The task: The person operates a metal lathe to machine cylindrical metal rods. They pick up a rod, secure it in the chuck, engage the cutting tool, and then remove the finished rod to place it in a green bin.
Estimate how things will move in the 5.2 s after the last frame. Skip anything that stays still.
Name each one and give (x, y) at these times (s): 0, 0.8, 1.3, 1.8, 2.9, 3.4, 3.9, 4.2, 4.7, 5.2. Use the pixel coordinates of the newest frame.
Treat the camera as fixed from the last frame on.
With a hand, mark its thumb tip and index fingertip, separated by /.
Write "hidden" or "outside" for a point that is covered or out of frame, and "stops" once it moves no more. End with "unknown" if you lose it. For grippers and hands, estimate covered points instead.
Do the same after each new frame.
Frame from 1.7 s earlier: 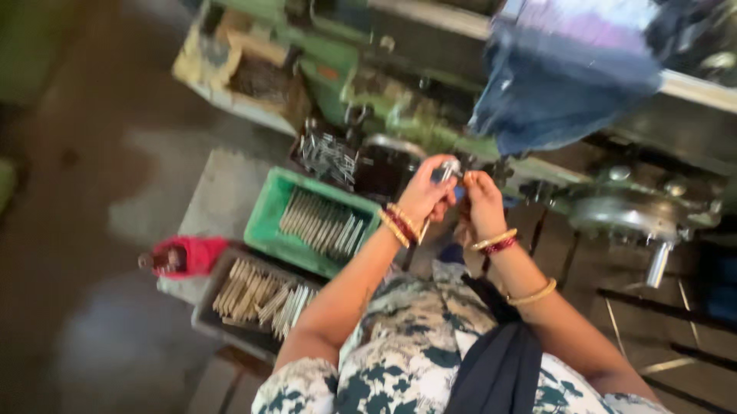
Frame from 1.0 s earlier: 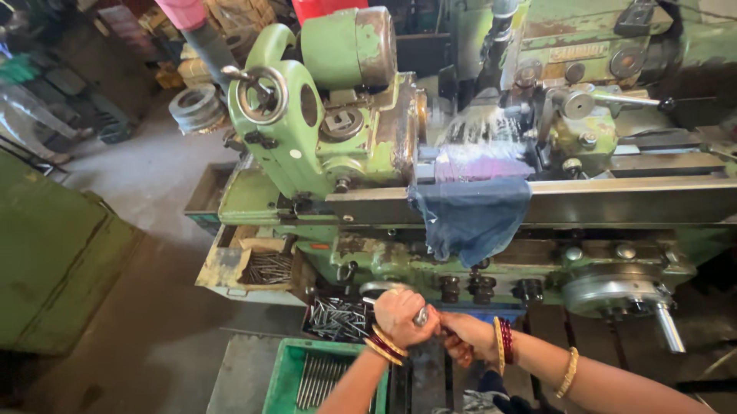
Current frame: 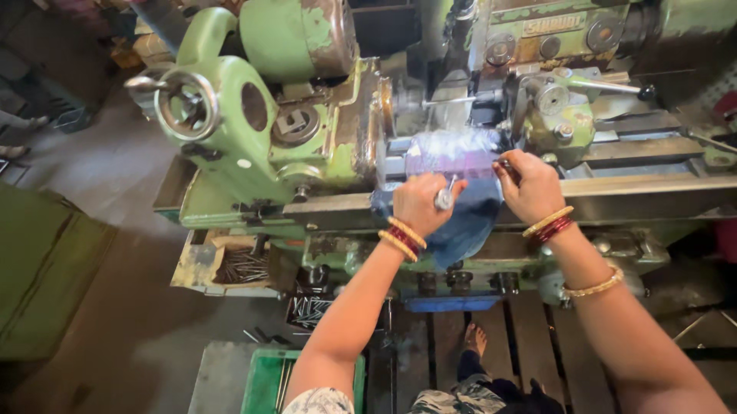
steel rod: (440, 200) (468, 119) (468, 114) (466, 112) (450, 115) (452, 104) (448, 104) (448, 104) hidden hidden
steel rod: (451, 101) (451, 101) (451, 101) (451, 101) (454, 127) (454, 121) (418, 165) (394, 194) (349, 249) (390, 327)
metal drive dog clamp: (444, 199) (452, 113) (443, 104) (443, 101) (427, 113) (425, 110) (424, 110) (424, 110) hidden hidden
metal drive dog clamp: hidden (423, 111) (423, 111) (423, 111) hidden hidden hidden hidden (354, 242) (400, 324)
tailstock lever with black knob: (606, 86) (607, 100) (601, 100) (602, 96) (601, 94) (591, 102) (599, 92) stops
left hand: (465, 183)/(439, 195) (459, 97)/(460, 109) (448, 91)/(449, 99) (446, 90)/(450, 94) (428, 95)/(436, 108) (422, 93)/(437, 100) (469, 123)/(457, 129) (488, 124)/(468, 110) (357, 238)/(351, 235) (404, 328)/(398, 319)
right hand: (498, 165)/(504, 161) (657, 105)/(655, 100) (645, 115)/(644, 110) (644, 113)/(644, 106) (638, 98)/(640, 96) (629, 122)/(634, 119) unknown

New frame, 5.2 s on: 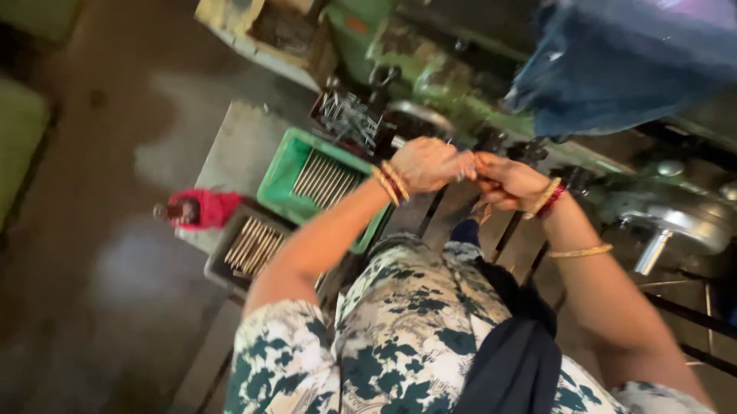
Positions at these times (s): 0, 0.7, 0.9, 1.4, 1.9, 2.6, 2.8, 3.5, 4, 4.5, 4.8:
steel rod: (443, 164) (370, 207) (369, 205) (381, 215) hidden hidden hidden hidden hidden hidden hidden
steel rod: hidden hidden hidden (294, 263) (365, 161) (453, 161) (427, 159) (541, 72) outside outside outside
metal drive dog clamp: (464, 167) (535, 137) (530, 141) (517, 149) (505, 156) hidden hidden (556, 76) outside stops
left hand: (466, 172)/(465, 161) (392, 189)/(378, 186) (392, 198)/(389, 183) (313, 255)/(306, 248) (373, 161)/(368, 144) (483, 162)/(477, 144) (481, 181)/(475, 161) (582, 68)/(545, 64) outside outside outside
right hand: (474, 167)/(473, 175) (553, 148)/(553, 154) (559, 157)/(559, 163) (571, 176)/(569, 181) (517, 161)/(518, 167) (491, 149)/(486, 164) (486, 159)/(480, 183) (623, 74)/(626, 72) outside outside outside

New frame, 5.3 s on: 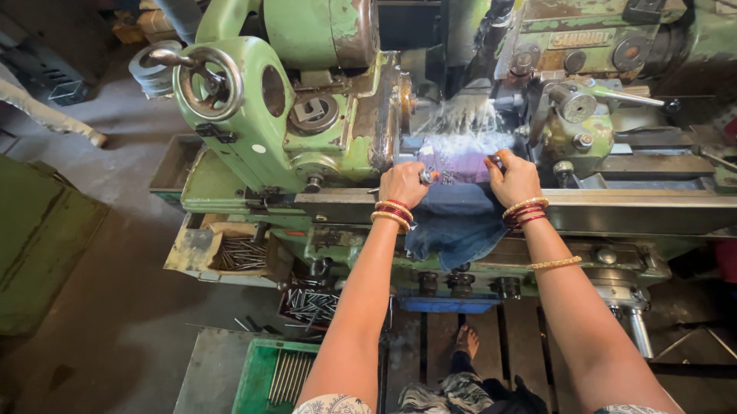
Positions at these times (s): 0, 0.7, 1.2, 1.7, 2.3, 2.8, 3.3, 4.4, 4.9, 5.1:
steel rod: hidden hidden (481, 87) (481, 87) (481, 87) (481, 87) (481, 87) (472, 109) (478, 105) (481, 103)
steel rod: (421, 178) (422, 183) (432, 167) (489, 132) (476, 114) (476, 115) (477, 116) (470, 115) (473, 111) (472, 109)
metal drive dog clamp: (426, 177) (426, 182) (434, 169) (458, 116) (459, 105) (458, 104) (458, 105) (442, 114) stops
tailstock lever with black knob: (631, 98) (631, 98) (631, 98) (622, 112) (624, 114) (623, 112) (623, 111) (624, 112) (616, 114) (628, 108)
left hand: (438, 173)/(419, 176) (437, 180)/(419, 184) (451, 162)/(429, 171) (476, 98)/(481, 104) (466, 96)/(466, 104) (467, 97)/(470, 102) (466, 98)/(467, 106) (443, 98)/(450, 111) (440, 97)/(450, 104) (440, 95)/(451, 101)
right hand: (487, 161)/(494, 158) (481, 175)/(486, 172) (493, 167)/(497, 163) (672, 112)/(673, 111) (666, 119)/(665, 124) (667, 117)/(664, 124) (668, 115)/(665, 123) (661, 120)/(663, 122) (652, 138)/(658, 132) (690, 136)/(691, 125)

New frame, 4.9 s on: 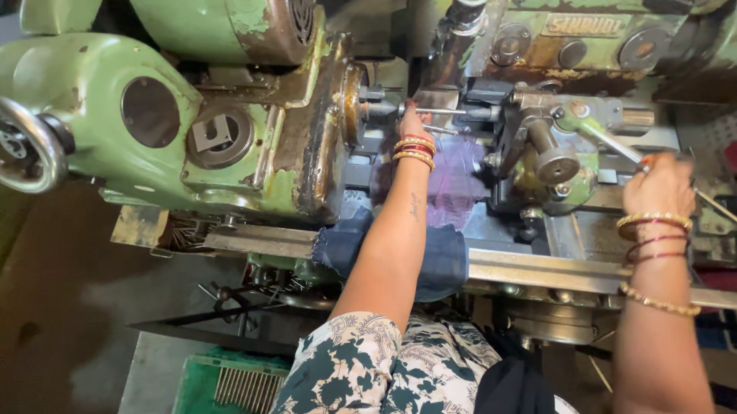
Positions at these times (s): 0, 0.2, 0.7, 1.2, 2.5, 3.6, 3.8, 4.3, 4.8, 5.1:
steel rod: (435, 129) (437, 128) (341, 213) (215, 325) outside hidden hidden hidden hidden hidden
steel rod: hidden hidden hidden hidden hidden (246, 382) (361, 329) (356, 366) (359, 355) (323, 363)
metal drive dog clamp: hidden hidden hidden (246, 272) (415, 293) (421, 314) (393, 312) (371, 332) (365, 330) (366, 353)
tailstock lever with black knob: (606, 139) (628, 139) stops
left hand: (403, 85)/(415, 95) (402, 84)/(415, 92) (485, 145)/(470, 133) (265, 264)/(255, 257) (310, 388)/(305, 385) (257, 369)/(254, 361) (364, 338)/(356, 310) (363, 347)/(372, 325) (367, 339)/(368, 322) (368, 383)/(365, 363)
right hand: (641, 170)/(649, 162) (684, 178)/(689, 163) (606, 285)/(608, 276) (454, 309)/(448, 308) (431, 293)/(435, 296) (435, 316)/(435, 327) (407, 313)/(405, 325) (389, 329)/(387, 340) (402, 317)/(400, 323) (382, 346)/(385, 369)

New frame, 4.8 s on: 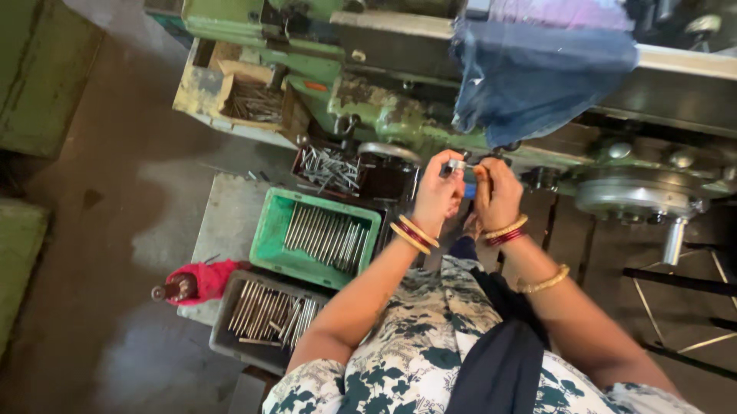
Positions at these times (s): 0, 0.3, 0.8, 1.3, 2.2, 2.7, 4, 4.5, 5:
steel rod: (444, 190) (410, 185) (424, 185) (392, 188) (390, 179) (389, 185) outside outside outside
metal drive dog clamp: (451, 168) (452, 186) (454, 220) (393, 186) (391, 177) (390, 183) hidden outside outside
left hand: (458, 170)/(457, 158) (457, 210)/(458, 188) (474, 219)/(458, 215) (413, 175)/(394, 187) (412, 167)/(391, 180) (411, 173)/(391, 186) outside outside outside
right hand: (489, 166)/(483, 174) (462, 192)/(464, 213) (473, 195)/(466, 223) (529, 172)/(522, 180) (528, 170)/(522, 178) (523, 177)/(518, 185) outside outside outside

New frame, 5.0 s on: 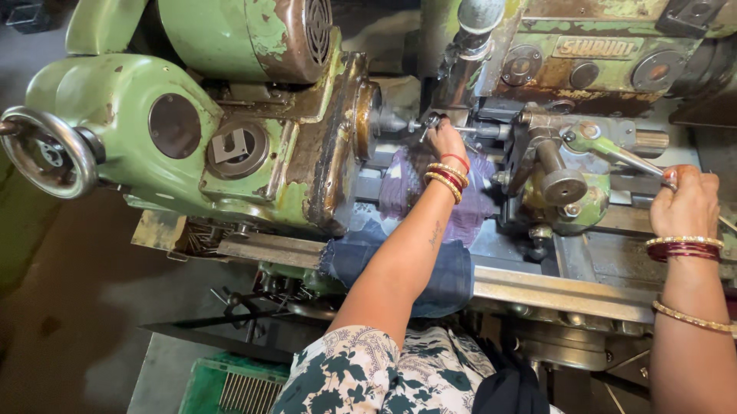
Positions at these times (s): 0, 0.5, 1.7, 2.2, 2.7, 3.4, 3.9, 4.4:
steel rod: (458, 129) (458, 129) (454, 145) (449, 147) (374, 204) (238, 308) (334, 381) (339, 378)
steel rod: (456, 138) (457, 138) (448, 127) (445, 129) (441, 126) hidden hidden hidden
metal drive dog clamp: (433, 120) (432, 119) (414, 127) (411, 126) (408, 124) hidden hidden hidden
metal drive dog clamp: (412, 125) (412, 125) hidden hidden hidden (245, 293) (350, 366) (349, 362)
tailstock lever with black knob: (623, 155) (625, 156) (618, 158) (628, 160) (644, 165) (644, 165) hidden hidden
left hand: (442, 112)/(449, 116) (440, 111)/(445, 113) (416, 103)/(434, 116) (414, 106)/(427, 114) (454, 128)/(450, 143) (245, 284)/(244, 279) (355, 369)/(347, 356) (364, 364)/(352, 348)
right hand: (672, 186)/(672, 183) (672, 185)/(671, 181) (663, 184)/(664, 186) (661, 196)/(661, 179) outside (449, 345)/(446, 342) (370, 353)/(368, 362) (372, 358)/(374, 362)

